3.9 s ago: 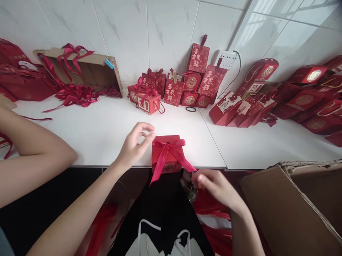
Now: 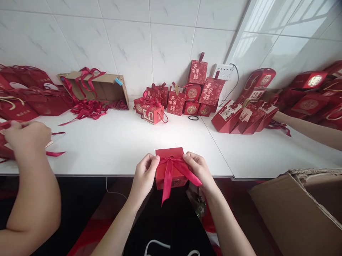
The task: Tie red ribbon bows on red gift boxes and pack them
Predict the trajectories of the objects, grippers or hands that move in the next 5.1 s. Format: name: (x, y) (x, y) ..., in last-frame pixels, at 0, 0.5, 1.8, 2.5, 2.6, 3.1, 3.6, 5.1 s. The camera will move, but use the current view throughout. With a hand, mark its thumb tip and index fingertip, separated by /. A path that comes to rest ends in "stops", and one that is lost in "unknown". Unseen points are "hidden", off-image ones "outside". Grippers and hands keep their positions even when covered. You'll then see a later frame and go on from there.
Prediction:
plain-topped red gift box with ribbon bow: (171, 168) (170, 164) (176, 157) (262, 189) (268, 190) outside outside hidden
left hand: (158, 155)/(153, 168) (159, 152)/(155, 163) (163, 153)/(161, 157) (278, 231)/(302, 245) (285, 236)/(312, 253) (236, 142)/(236, 143) (313, 208)/(318, 201) (311, 214)/(316, 200)
right hand: (183, 153)/(191, 165) (186, 150)/(191, 162) (178, 178)/(190, 141) (249, 205)/(325, 183) (254, 207)/(334, 186) outside unknown

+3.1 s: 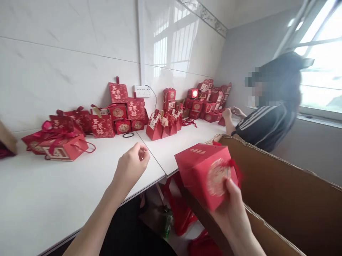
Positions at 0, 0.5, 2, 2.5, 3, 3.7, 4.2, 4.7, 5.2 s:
plain-topped red gift box with ribbon bow: (206, 174) (235, 183) hidden hidden hidden hidden hidden hidden hidden
red gift box with gold characters on its lid, bow and cord handle: (65, 146) (65, 146) (65, 146) (65, 146) (69, 151) (75, 154) (103, 152) (100, 157) (103, 155)
left hand: (148, 154)/(149, 155) (206, 174)/(207, 168) (207, 178)/(205, 168) (215, 188)/(209, 162) (77, 152)/(47, 146) (73, 158)/(38, 150) (67, 148)/(72, 147) (80, 151)/(79, 155) (84, 154)/(82, 158)
right hand: (220, 178)/(208, 165) (262, 184)/(237, 177) unknown

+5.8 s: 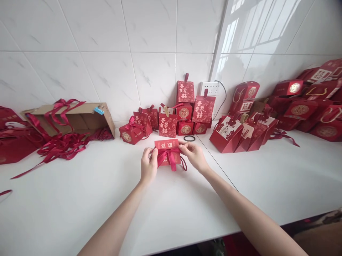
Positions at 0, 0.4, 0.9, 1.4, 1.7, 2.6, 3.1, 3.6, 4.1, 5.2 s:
left hand: (155, 149)/(154, 157) (158, 149)/(154, 149) (167, 153)/(156, 144) (166, 152)/(156, 145) (167, 153)/(156, 145) (165, 151)/(155, 145) (166, 152)/(157, 145) (164, 152)/(160, 148) (158, 151)/(154, 153) (155, 151)/(152, 160)
right hand: (179, 144)/(185, 152) (180, 144)/(183, 152) (176, 153)/(181, 161) (152, 173)/(157, 186) (152, 180)/(159, 192) (173, 169)/(179, 175) (180, 172)/(187, 174) (172, 151)/(178, 155) (172, 150)/(179, 155) (187, 141)/(185, 147)

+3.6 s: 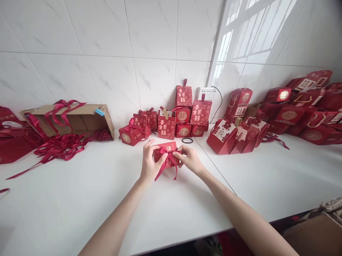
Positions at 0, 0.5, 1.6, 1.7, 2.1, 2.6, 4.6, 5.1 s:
red gift box with gold characters on its lid, bow and cord handle: (167, 155) (166, 153) (166, 156) (167, 156) (170, 153) (227, 204) hidden hidden
left hand: (164, 153)/(160, 149) (158, 152)/(154, 154) (155, 152)/(152, 160) (154, 152)/(152, 160) (159, 154)/(157, 157) unknown
right hand: (172, 152)/(178, 156) (172, 151)/(178, 155) (186, 142)/(184, 148) (180, 152)/(181, 142) (174, 167)/(181, 135) (228, 237)/(279, 180) unknown

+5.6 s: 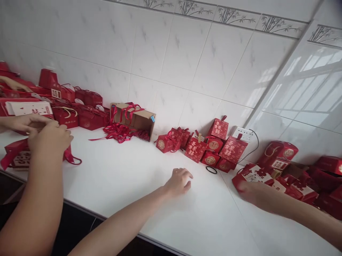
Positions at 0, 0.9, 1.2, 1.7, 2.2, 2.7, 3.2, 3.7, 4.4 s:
red gift box with gold emblem, ribbon and cord handle: (165, 144) (182, 151) (197, 167) (194, 168) (195, 173) (197, 176) (197, 178) (205, 184) (222, 209)
left hand: (188, 183)/(192, 181) (189, 187)/(192, 188) (196, 175)/(186, 157) (192, 173)/(192, 154) (195, 181)/(197, 159) (202, 178)/(201, 178) (187, 130)/(184, 133) (223, 122)/(217, 129) (224, 129)/(215, 136)
right hand: (231, 180)/(234, 184) (183, 157)/(194, 146) (193, 175)/(207, 165) (200, 174)/(205, 166) (207, 168)/(207, 175) (207, 168)/(207, 175) (246, 150)/(243, 156) (233, 128)/(226, 128) (254, 146)/(254, 140)

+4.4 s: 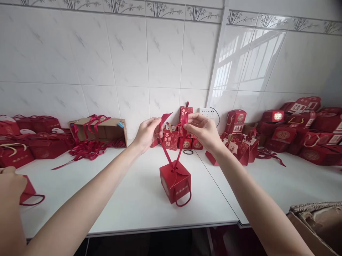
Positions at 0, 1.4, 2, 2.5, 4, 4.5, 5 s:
red gift box with gold emblem, ribbon and cord handle: (176, 182) (174, 197) stops
left hand: (164, 118)/(160, 126) (171, 178)/(170, 182) (171, 179)/(170, 183) (171, 178)/(170, 182) (164, 159)/(166, 162) (152, 150)/(149, 152) (168, 137)/(164, 141)
right hand: (185, 125)/(186, 120) (177, 180)/(178, 184) (177, 180)/(177, 182) (177, 180)/(177, 182) (196, 138)/(196, 142) (199, 136)/(197, 137) (179, 133)/(182, 137)

